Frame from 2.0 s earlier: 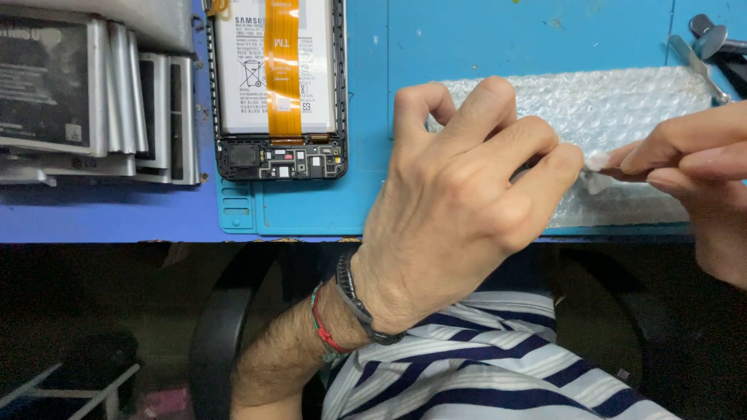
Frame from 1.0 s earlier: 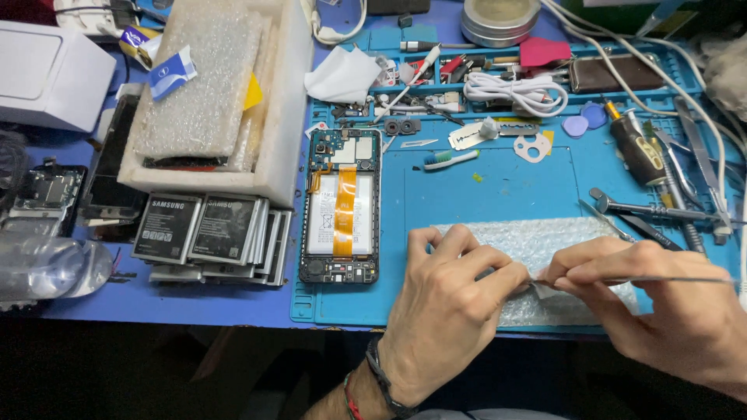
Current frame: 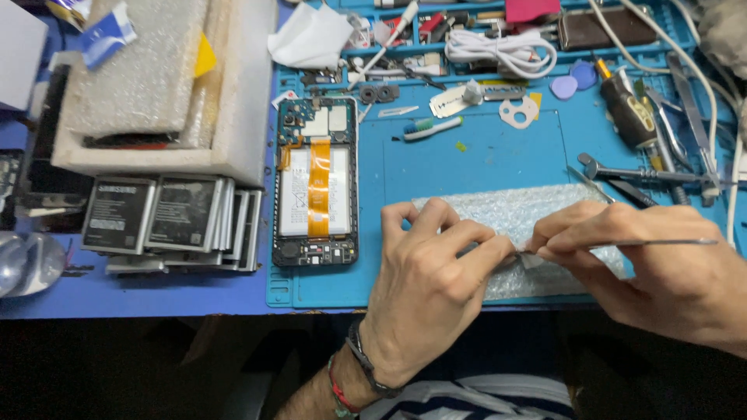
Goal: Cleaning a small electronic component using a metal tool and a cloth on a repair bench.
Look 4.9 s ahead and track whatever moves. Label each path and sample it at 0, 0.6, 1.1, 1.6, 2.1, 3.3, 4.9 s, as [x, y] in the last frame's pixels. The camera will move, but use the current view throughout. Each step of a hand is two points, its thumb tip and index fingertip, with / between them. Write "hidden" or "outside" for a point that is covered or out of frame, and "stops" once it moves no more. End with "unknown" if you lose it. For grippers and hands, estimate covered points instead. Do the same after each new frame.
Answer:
metal tweezers: [621, 244] [586, 248] [583, 250] [588, 248] [591, 247] [590, 253] hidden
left hand: [484, 244]/[498, 257] [461, 238]/[488, 255] [457, 230]/[480, 254] [457, 228]/[477, 256] [458, 229]/[478, 253] [467, 230]/[479, 255] [476, 231]/[489, 252]
right hand: [558, 255]/[549, 242] [566, 250]/[558, 238] [544, 242]/[545, 264] [549, 239]/[551, 273] [558, 241]/[572, 277] [549, 247]/[561, 276] [676, 229]/[661, 212]

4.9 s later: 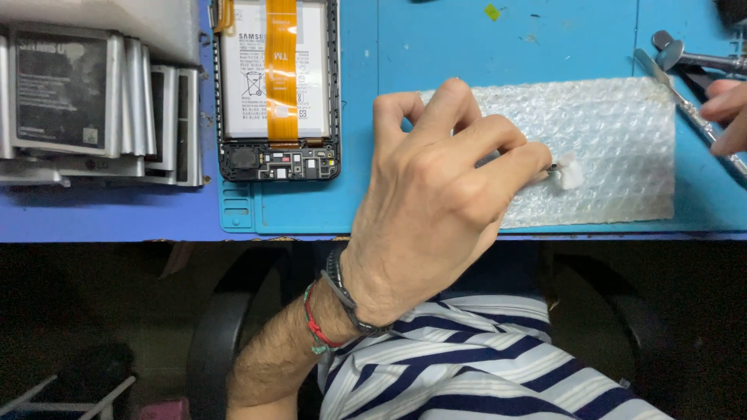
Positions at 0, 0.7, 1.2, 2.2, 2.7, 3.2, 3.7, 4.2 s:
metal tweezers: hidden [648, 211] [725, 117] [649, 209] [618, 221] [646, 177] [669, 142] [652, 144]
small white cloth wad: [568, 174] [570, 162] [611, 146] [566, 148] [563, 149] [567, 147] [581, 135] [571, 133]
left hand: [509, 137]/[527, 168] [543, 161]/[533, 170] [532, 154]/[532, 173] [548, 156]/[533, 166] [517, 137]/[542, 156] [507, 130]/[544, 163] [516, 132]/[543, 164] [515, 129]/[542, 161]
right hand: [711, 149]/[702, 129] [586, 182]/[592, 142] [637, 124]/[623, 139] [585, 175]/[593, 141] [572, 192]/[566, 155] [707, 171]/[669, 124] [660, 140]/[633, 133] [669, 138]/[612, 141]

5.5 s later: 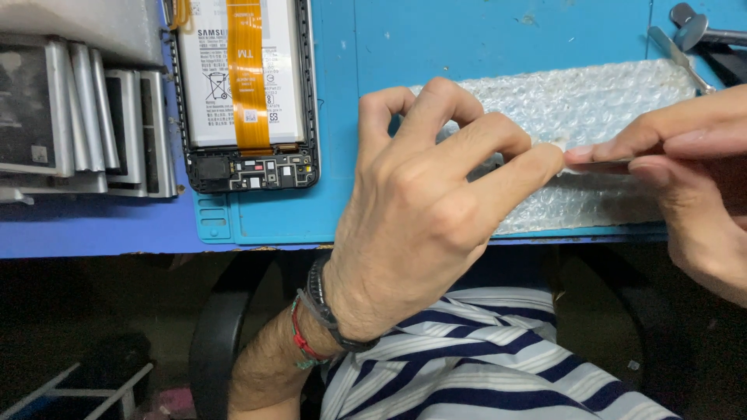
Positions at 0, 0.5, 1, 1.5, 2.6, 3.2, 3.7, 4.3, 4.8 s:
metal tweezers: [661, 157] [661, 161] [647, 163] [650, 162] [666, 163] [669, 160] [664, 161] [643, 159] [637, 161]
small blue circuit board: hidden [547, 176] [489, 173] [485, 175] [546, 176] [543, 177] [543, 176] [512, 176] [487, 175]
left hand: [539, 138]/[543, 162] [507, 128]/[529, 165] [506, 123]/[518, 170] [497, 123]/[515, 168] [500, 131]/[528, 166] [497, 130]/[522, 167] [493, 126]/[520, 166] [509, 126]/[516, 166] [493, 123]/[505, 173]
right hand: [645, 145]/[625, 156] [620, 149]/[606, 161] [619, 163]/[623, 170] [613, 163]/[623, 167] [656, 141]/[643, 156] [649, 130]/[617, 168] [652, 135]/[624, 161] [632, 144]/[635, 156] [616, 185]/[617, 162]

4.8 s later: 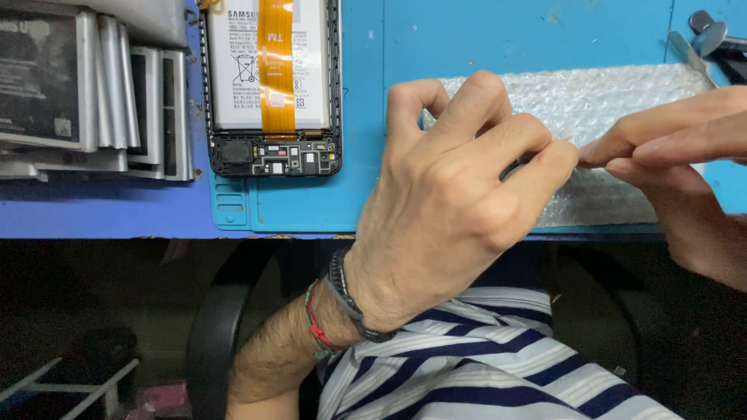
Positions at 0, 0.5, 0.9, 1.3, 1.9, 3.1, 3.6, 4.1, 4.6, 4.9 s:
metal tweezers: [654, 161] [654, 161] [654, 161] [654, 163] [657, 166] hidden [671, 209] [722, 100] [740, 78] [736, 84]
small white cloth wad: [580, 149] hidden hidden hidden [572, 148] [577, 154] [582, 148] [623, 137] [659, 110] [670, 94]
small blue circuit board: [516, 167] [512, 169] [513, 170] [512, 172] [508, 172] [572, 172] [580, 171] stops
left hand: [525, 115]/[533, 165] [515, 118]/[532, 166] [518, 116]/[535, 163] [527, 124]/[533, 171] [529, 120]/[539, 161] [546, 134]/[548, 163] [572, 151]/[557, 166] [533, 138]/[549, 170] [577, 151]/[551, 173] [571, 148]/[552, 172]
right hand: [631, 184]/[633, 161] [618, 162]/[638, 161] [616, 160]/[639, 162] [609, 165]/[628, 164] [618, 176]/[629, 181] unknown

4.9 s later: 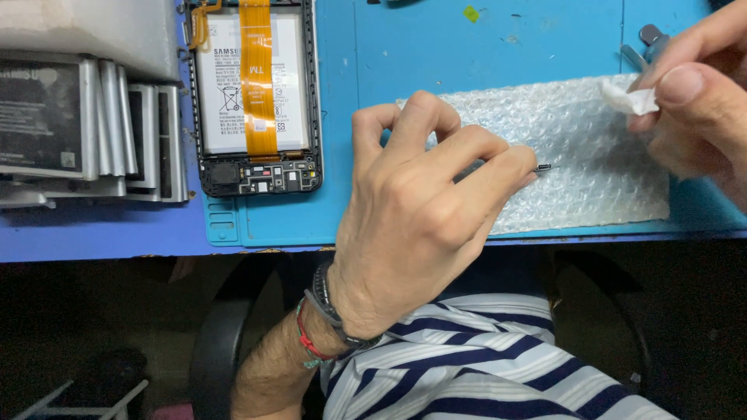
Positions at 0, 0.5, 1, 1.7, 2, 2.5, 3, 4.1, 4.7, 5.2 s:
metal tweezers: [686, 85] [691, 92] [633, 144] [638, 138] [650, 142] [617, 149] [638, 139] [638, 137] [652, 124] [642, 145]
small white cloth wad: [627, 97] [610, 106] stops
small blue circuit board: [538, 169] [554, 156] [554, 163] [561, 171] [559, 168] [540, 165] [551, 166] [549, 167] [481, 155] [513, 160]
left hand: [531, 151]/[513, 174] [517, 134]/[531, 164] [517, 126]/[527, 149] [558, 145]/[534, 147] [525, 120]/[540, 129] [517, 133]/[542, 114] [510, 131]/[539, 105] [498, 129]/[531, 120] [476, 134]/[516, 150] [485, 141]/[492, 170]
right hand: [654, 79]/[638, 97] [628, 134]/[619, 115] [574, 171]/[563, 168] [585, 174]/[580, 175] [583, 179]/[580, 173] [560, 209]/[573, 179] [576, 203]/[572, 176] [576, 208]/[581, 168] [611, 180]/[602, 151] [669, 141]/[642, 125]

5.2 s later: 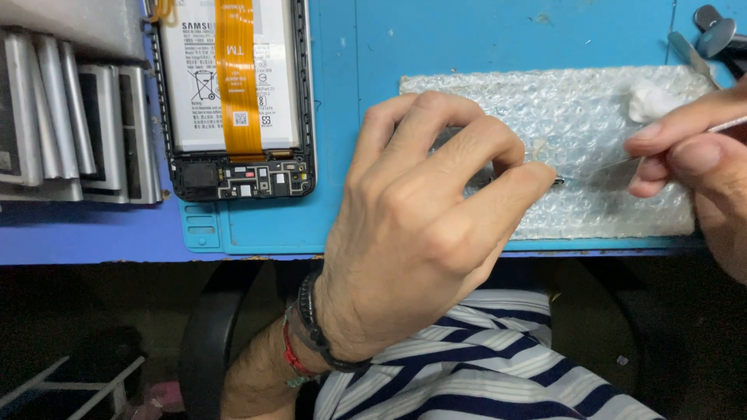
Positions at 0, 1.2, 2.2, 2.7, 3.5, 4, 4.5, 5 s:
metal tweezers: [671, 146] [662, 208] outside outside [672, 205] [673, 198] [674, 198] [671, 206]
small blue circuit board: [546, 180] [487, 185] [585, 205] [580, 204] [548, 188] [546, 187] [546, 187] hidden
left hand: [512, 154]/[519, 190] [494, 137]/[488, 201] [580, 199]/[580, 201] [573, 202]/[569, 208] [516, 143]/[510, 195] [512, 147]/[505, 193] [517, 148]/[504, 192] [519, 150]/[503, 194]
right hand: [703, 143]/[671, 123] [684, 214]/[666, 208] [610, 240]/[617, 209] [637, 211]/[637, 211] [651, 216]/[653, 208] [658, 207]/[597, 187] [663, 212]/[601, 183] [651, 231]/[597, 182]

